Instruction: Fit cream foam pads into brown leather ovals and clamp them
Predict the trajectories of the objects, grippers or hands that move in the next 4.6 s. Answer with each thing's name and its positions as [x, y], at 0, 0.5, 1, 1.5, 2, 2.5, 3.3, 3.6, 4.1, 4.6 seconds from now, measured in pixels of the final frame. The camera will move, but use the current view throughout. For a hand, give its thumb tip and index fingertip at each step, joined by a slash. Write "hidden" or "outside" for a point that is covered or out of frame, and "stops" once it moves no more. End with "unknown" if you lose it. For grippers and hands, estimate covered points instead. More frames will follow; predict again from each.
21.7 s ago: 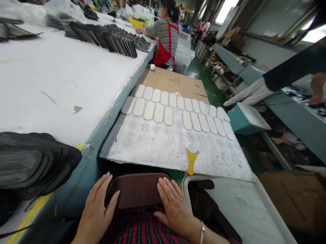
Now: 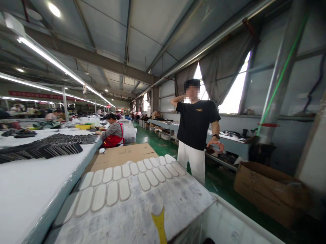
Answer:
right hand: [126, 231]/[126, 225] outside outside outside outside outside outside outside outside outside

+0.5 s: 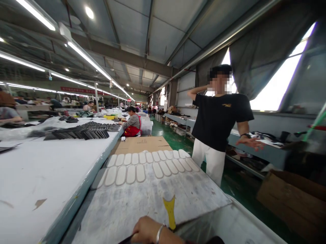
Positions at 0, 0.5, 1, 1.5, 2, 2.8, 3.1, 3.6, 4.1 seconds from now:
brown leather oval on hinged plastic form: [126, 241] outside outside outside outside outside outside outside outside
right hand: [134, 241]/[132, 237] outside [134, 231]/[136, 235] outside outside [143, 240]/outside stops

